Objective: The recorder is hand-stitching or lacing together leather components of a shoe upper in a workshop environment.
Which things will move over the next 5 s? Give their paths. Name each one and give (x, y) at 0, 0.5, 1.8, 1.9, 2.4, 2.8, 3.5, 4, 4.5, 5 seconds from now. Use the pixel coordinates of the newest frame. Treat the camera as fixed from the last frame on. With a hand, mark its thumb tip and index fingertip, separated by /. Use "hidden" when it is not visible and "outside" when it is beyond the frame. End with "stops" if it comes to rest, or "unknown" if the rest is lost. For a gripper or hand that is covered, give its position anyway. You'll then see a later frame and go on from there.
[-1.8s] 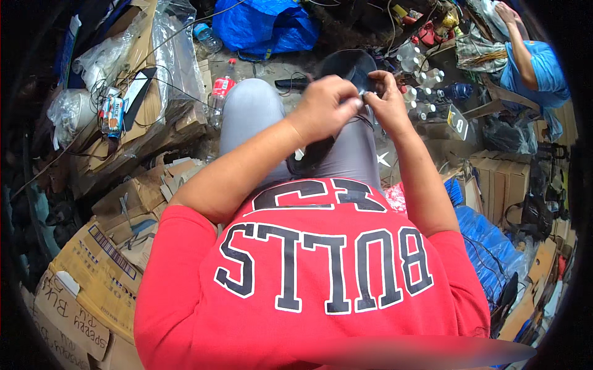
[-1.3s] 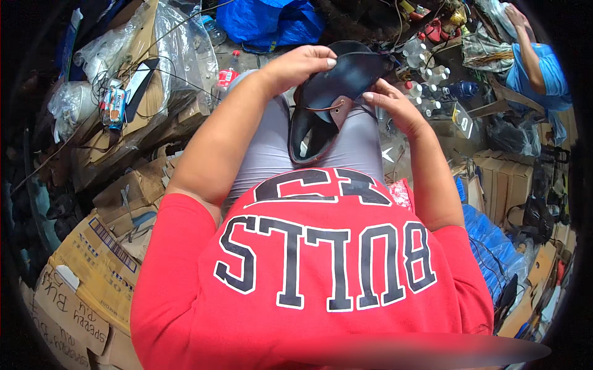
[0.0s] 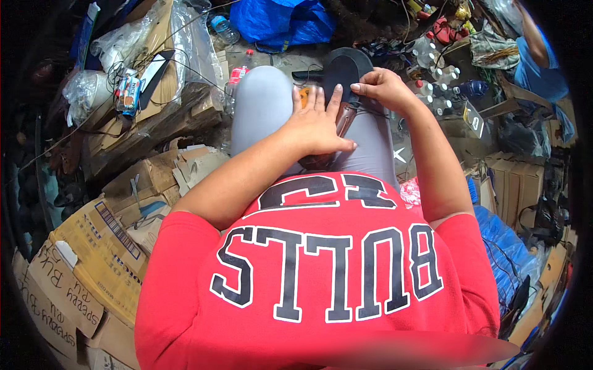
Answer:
brown and black leather shoe upper: (341, 100) (337, 115) stops
long dark stitching cord: (369, 109) (357, 106) (356, 123) (355, 114) (305, 115) (306, 108) (357, 114) stops
left hand: (352, 147)/(336, 89) (348, 106)/(354, 100) (227, 100)/(222, 84) (306, 121)/(308, 105) (223, 145)/(218, 142) (256, 123)/(257, 107) (322, 88)/(324, 84) (294, 79)/(293, 73) (342, 89)/(345, 76) (339, 91)/(349, 85)
right hand: (352, 86)/(363, 90) (364, 108)/(366, 98) (452, 128)/(448, 129) (457, 131)/(454, 129) (519, 175)/(519, 179) (554, 256)/(553, 262) unknown

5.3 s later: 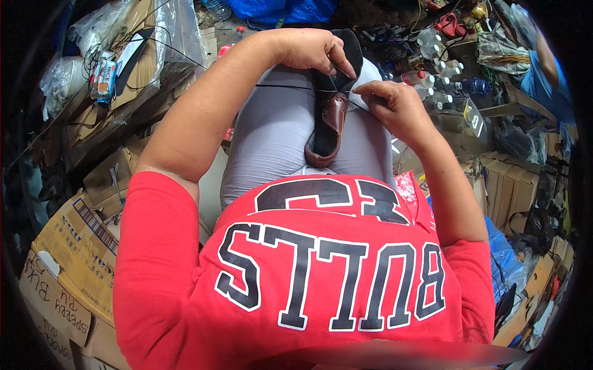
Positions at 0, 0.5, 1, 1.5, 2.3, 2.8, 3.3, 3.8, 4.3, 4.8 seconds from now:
long dark stitching cord: (357, 105) (357, 103) (357, 101) (355, 104) (351, 101) (315, 80) (314, 79) (314, 82) (340, 94) (339, 95)
left hand: (331, 75)/(353, 77) (339, 75)/(357, 76) (330, 81)/(329, 77) (338, 133)/(330, 107) (302, 98)/(302, 85) (225, 64)/(233, 54) (273, 104)/(286, 96) (296, 93)/(308, 88) (306, 90)/(322, 88) (311, 93)/(326, 91)
right hand: (368, 100)/(360, 92) (373, 91)/(361, 85) (374, 99)/(357, 91) (366, 98)/(354, 92) (360, 98)/(353, 92) (360, 117)/(348, 101) (356, 121)/(349, 102) (361, 118)/(350, 102) (371, 102)/(353, 97) (379, 106)/(353, 94)

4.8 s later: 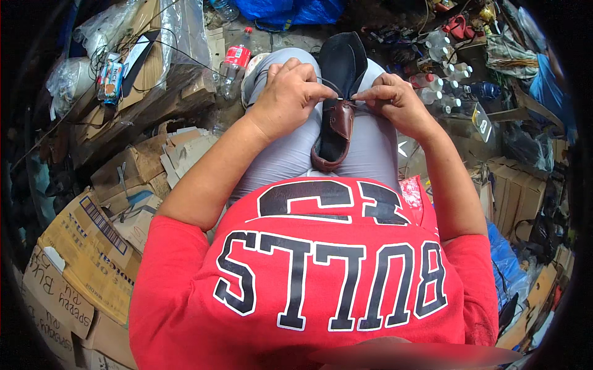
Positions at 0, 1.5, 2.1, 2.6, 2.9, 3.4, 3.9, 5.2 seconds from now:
long dark stitching cord: (345, 99) (345, 96) (348, 97) (347, 98) (344, 99) (359, 98) (368, 105) (369, 102)
left hand: (317, 96)/(332, 95) (322, 93)/(328, 90) (322, 97)/(329, 90) (330, 105)/(331, 96) (333, 105)/(334, 97) (317, 101)/(319, 96) (331, 94)/(330, 90) (204, 95)/(210, 93)
right hand: (385, 110)/(359, 98) (364, 108)/(356, 95) (367, 101)/(360, 91) (362, 104)/(355, 92) (352, 102)/(353, 97) (373, 102)/(379, 96) (389, 106)/(390, 93) (426, 105)/(422, 101)

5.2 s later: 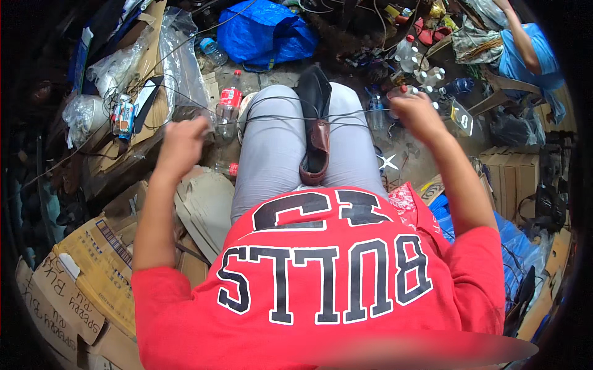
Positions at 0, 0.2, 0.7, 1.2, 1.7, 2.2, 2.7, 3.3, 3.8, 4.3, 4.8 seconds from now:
long dark stitching cord: (341, 118) (337, 121) (331, 123) (330, 118) (328, 116) (339, 120) (341, 118) (337, 120) (333, 120) (331, 122) (339, 122)
left hand: (206, 130)/(210, 128) (191, 107)/(190, 109) (158, 138)/(153, 133) (205, 114)/(209, 93) (233, 115)/(222, 120) (157, 108)/(150, 93) (321, 114)/(325, 99) (322, 117)/(325, 110) (318, 119)/(330, 114) (320, 106)/(330, 89) (234, 122)/(234, 125)
right hand: (395, 111)/(391, 109) (402, 72)/(398, 75) (422, 125)/(419, 119) (438, 131)/(437, 117) (376, 116)/(381, 119) (436, 120)/(431, 113) (350, 113)/(345, 107) (345, 121)/(338, 115) (347, 124)/(336, 121) (339, 119)/(338, 117) (381, 91)/(375, 97)

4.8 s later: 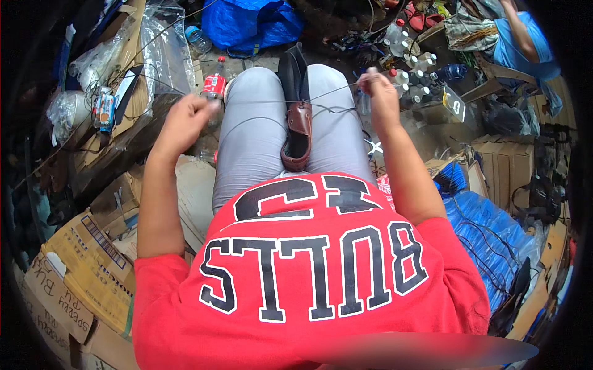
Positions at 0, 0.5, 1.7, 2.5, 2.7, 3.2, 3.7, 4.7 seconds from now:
brown and black leather shoe upper: (296, 107) (296, 107) (309, 112) stops
long dark stitching cord: (322, 104) (323, 102) (338, 116) (334, 118) (335, 117) (336, 119) (331, 107) (301, 101)
left hand: (212, 107)/(213, 111) (209, 65)/(209, 91) (315, 92)/(317, 78) (313, 99)/(333, 82) (311, 97)/(333, 82) (310, 100)/(334, 83) (310, 99)/(334, 82) (273, 109)/(286, 102)
right hand: (368, 72)/(361, 79) (385, 83)/(379, 101) (328, 95)/(345, 90) (347, 114)/(338, 108) (345, 112)/(338, 107) (346, 110)/(338, 103) (339, 112)/(332, 106) (336, 123)/(324, 108)

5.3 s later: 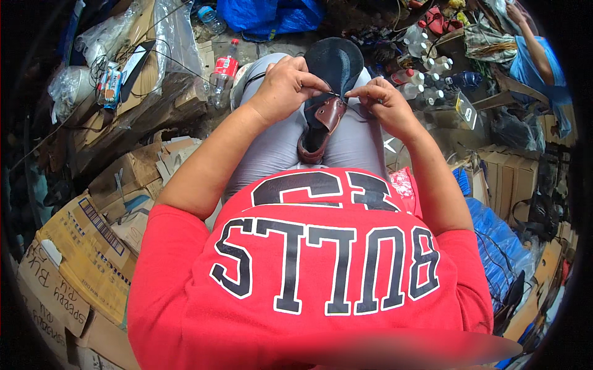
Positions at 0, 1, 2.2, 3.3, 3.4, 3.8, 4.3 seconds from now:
long dark stitching cord: (339, 95) (341, 97) (360, 102) (355, 105) (349, 99) (352, 99) (341, 97)
left hand: (315, 93)/(324, 88) (316, 96)/(328, 87) (325, 89)/(326, 87) (235, 93)/(234, 94) (171, 81)/(175, 76) (102, 81)/(96, 67) (276, 84)/(269, 86)
right hand: (376, 110)/(351, 96) (354, 106)/(348, 91) (388, 78)/(391, 75) (411, 98)/(401, 101) (414, 119)/(410, 114) (457, 155)/(460, 146) (391, 116)/(391, 119)

